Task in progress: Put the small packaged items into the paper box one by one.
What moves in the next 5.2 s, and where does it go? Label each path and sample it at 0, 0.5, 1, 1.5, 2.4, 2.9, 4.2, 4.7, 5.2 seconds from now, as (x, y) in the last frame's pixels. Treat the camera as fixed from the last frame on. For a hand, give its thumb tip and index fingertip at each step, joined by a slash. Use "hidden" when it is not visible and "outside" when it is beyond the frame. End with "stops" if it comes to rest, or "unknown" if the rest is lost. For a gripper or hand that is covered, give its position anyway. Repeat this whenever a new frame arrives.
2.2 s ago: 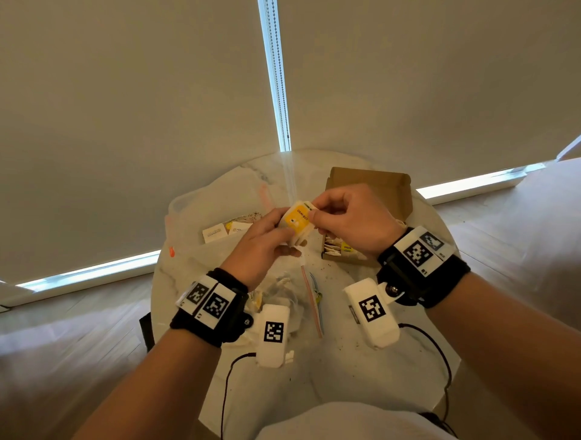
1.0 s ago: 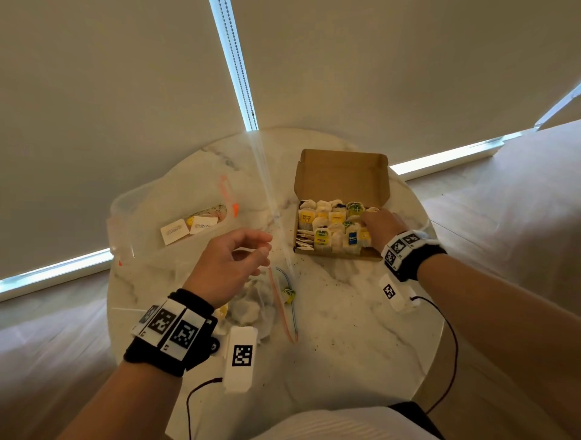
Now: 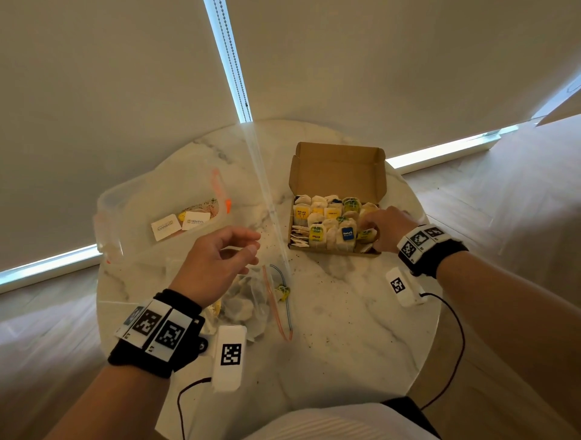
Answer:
clear zip bag of tea bags: (247, 304) (247, 304) (247, 304) (247, 304) (247, 317) (247, 321) outside stops
bunch of tea bags: hidden hidden hidden hidden hidden (250, 302) (253, 273) (253, 246) (246, 291)
left hand: (252, 247)/(258, 238) (252, 249)/(257, 240) (249, 249)/(255, 239) (250, 256)/(255, 249) (235, 317)/(244, 297) (232, 316)/(237, 297) (272, 301)/(284, 292) (270, 297)/(280, 298) (268, 284)/(275, 264)
right hand: (370, 244)/(357, 229) (367, 230)/(366, 231) (367, 225)/(369, 217) (354, 238)/(363, 246) (254, 339)/(240, 293) (256, 305)/(241, 293) (259, 284)/(244, 266) (252, 267)/(243, 260) (249, 292)/(226, 282)

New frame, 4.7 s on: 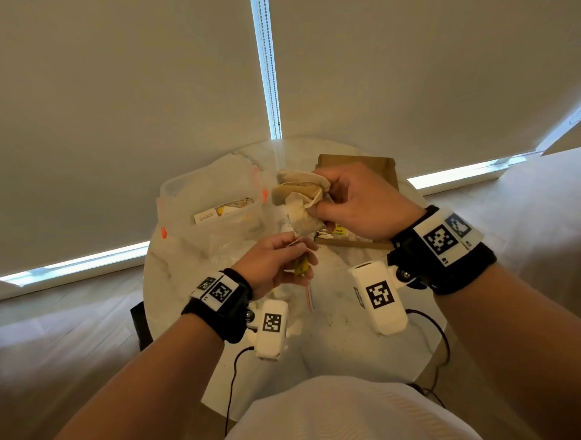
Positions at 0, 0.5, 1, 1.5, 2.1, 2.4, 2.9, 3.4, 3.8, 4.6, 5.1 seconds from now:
bunch of tea bags: (300, 199) (294, 233) (286, 223) (286, 218) (269, 217) (258, 211) (270, 199) (275, 186) (273, 181) (275, 185) (276, 202)
tea bag with green-yellow tag: hidden hidden hidden hidden (324, 192) (322, 198) (313, 201) (312, 195) (306, 185) (313, 197) (315, 221)
left hand: (307, 249)/(315, 250) (313, 222)/(315, 217) (287, 208)/(302, 211) (283, 205)/(299, 209) (279, 221)/(278, 211) (267, 203)/(268, 199) (291, 194)/(288, 201) (297, 181)/(294, 188) (292, 173)/(288, 182) (300, 183)/(294, 195) (307, 207)/(296, 214)
right hand: (304, 204)/(296, 201) (296, 233)/(278, 227) (292, 229)/(300, 224) (309, 213)/(308, 213) (332, 192)/(326, 184) (329, 197)/(324, 190) (322, 201)/(318, 194) (301, 230)/(293, 210) (297, 243)/(288, 241) (300, 240)/(298, 236) (309, 200)/(301, 204)

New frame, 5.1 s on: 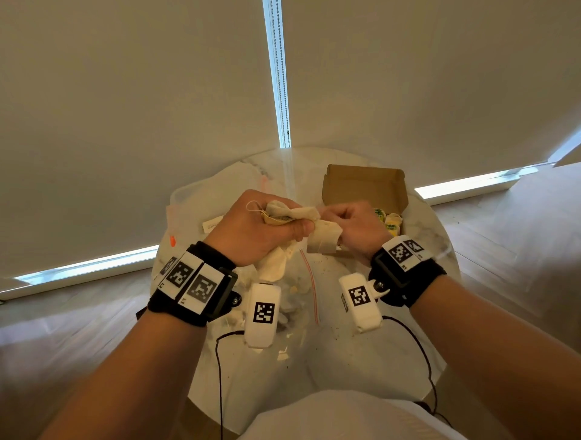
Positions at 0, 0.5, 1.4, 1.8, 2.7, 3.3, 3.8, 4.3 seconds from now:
bunch of tea bags: (286, 219) (278, 226) (274, 210) (271, 205) (287, 208) stops
tea bag with green-yellow tag: (324, 237) (308, 228) (306, 222) (297, 230) (321, 221) (390, 237) (388, 243) (389, 238)
left hand: (317, 224)/(306, 231) (297, 229)/(292, 240) (297, 214)/(295, 209) (289, 210)/(289, 210) (304, 212)/(299, 210) (303, 213)/(294, 219) stops
right hand: (318, 214)/(310, 218) (318, 207)/(313, 208) (302, 230)/(301, 210) (309, 224)/(307, 220) (325, 219)/(324, 211) (398, 232)/(391, 230) (390, 242)/(389, 241) (391, 233)/(387, 220)

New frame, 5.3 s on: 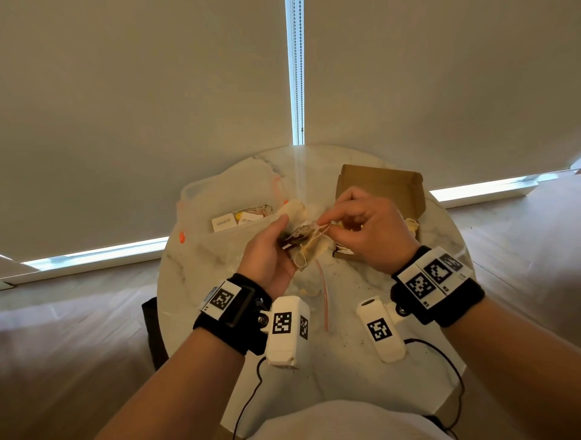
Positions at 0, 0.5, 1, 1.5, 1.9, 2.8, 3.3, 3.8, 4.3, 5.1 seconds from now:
bunch of tea bags: (296, 232) (293, 235) (289, 231) (293, 226) (291, 232) (281, 229) (271, 226) (301, 234) (297, 236) (291, 203)
tea bag with green-yellow tag: (313, 243) (339, 216) (344, 225) (339, 228) (335, 231) (336, 216) (343, 217) (331, 247) (327, 231) (325, 213)
left hand: (288, 218)/(307, 220) (284, 220)/(299, 219) (291, 224)/(295, 214) (305, 231)/(309, 219) (295, 226)/(303, 227) (281, 225)/(292, 226) (276, 229)/(289, 210) (334, 246)/(332, 235) (331, 242)/(331, 233) (311, 206)/(311, 198)
right hand: (322, 227)/(316, 220) (348, 200)/(344, 199) (346, 220)/(346, 213) (316, 237)/(310, 228) (320, 235)/(319, 233) (342, 212)/(345, 213) (351, 212)/(354, 212) (331, 241)/(331, 240) (329, 215)/(327, 207) (324, 236)/(322, 224)

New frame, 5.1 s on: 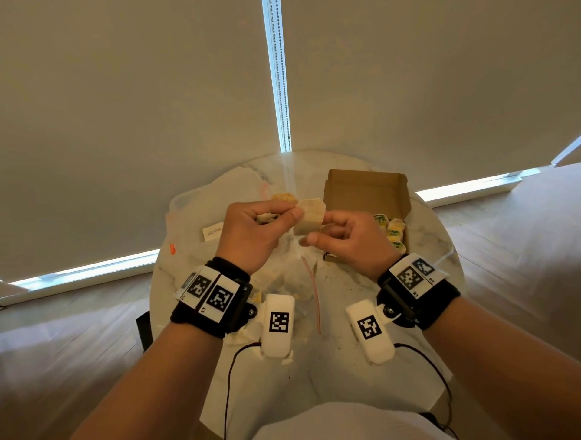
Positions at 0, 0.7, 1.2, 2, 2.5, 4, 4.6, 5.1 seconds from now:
bunch of tea bags: (276, 208) (276, 197) (281, 218) (281, 243) (285, 236) (270, 245) hidden hidden
tea bag with green-yellow tag: (310, 216) (311, 201) (317, 229) (313, 248) (317, 248) (368, 241) (370, 237) (371, 230)
left hand: (295, 210)/(295, 202) (296, 199)/(294, 192) (300, 220)/(303, 217) (302, 240)/(305, 238) (286, 237)/(293, 215) (286, 239)/(296, 234) (284, 227)/(294, 232) (281, 213)/(298, 216)
right hand: (310, 238)/(308, 227) (315, 269)/(301, 261) (317, 241)/(312, 243) (327, 227)/(320, 229) (328, 243)/(323, 238) (370, 237)/(370, 238) (367, 246)/(365, 250) (289, 235)/(291, 230)

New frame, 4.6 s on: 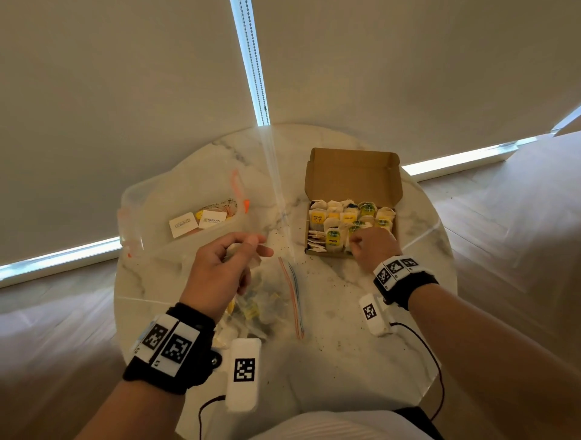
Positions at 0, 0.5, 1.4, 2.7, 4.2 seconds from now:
tea bag with green-yellow tag: (355, 233) (353, 246) hidden hidden hidden
brown tea bag: hidden (248, 256) (247, 271) (320, 255) (330, 229)
left hand: (249, 237)/(262, 241) (242, 225)/(265, 225) (223, 234)/(260, 239) (241, 250)/(250, 243) (235, 243)/(245, 237)
right hand: (352, 242)/(350, 245) (252, 253)/(256, 245) (252, 276)/(243, 266) (316, 247)/(314, 245) (330, 217)/(328, 215)

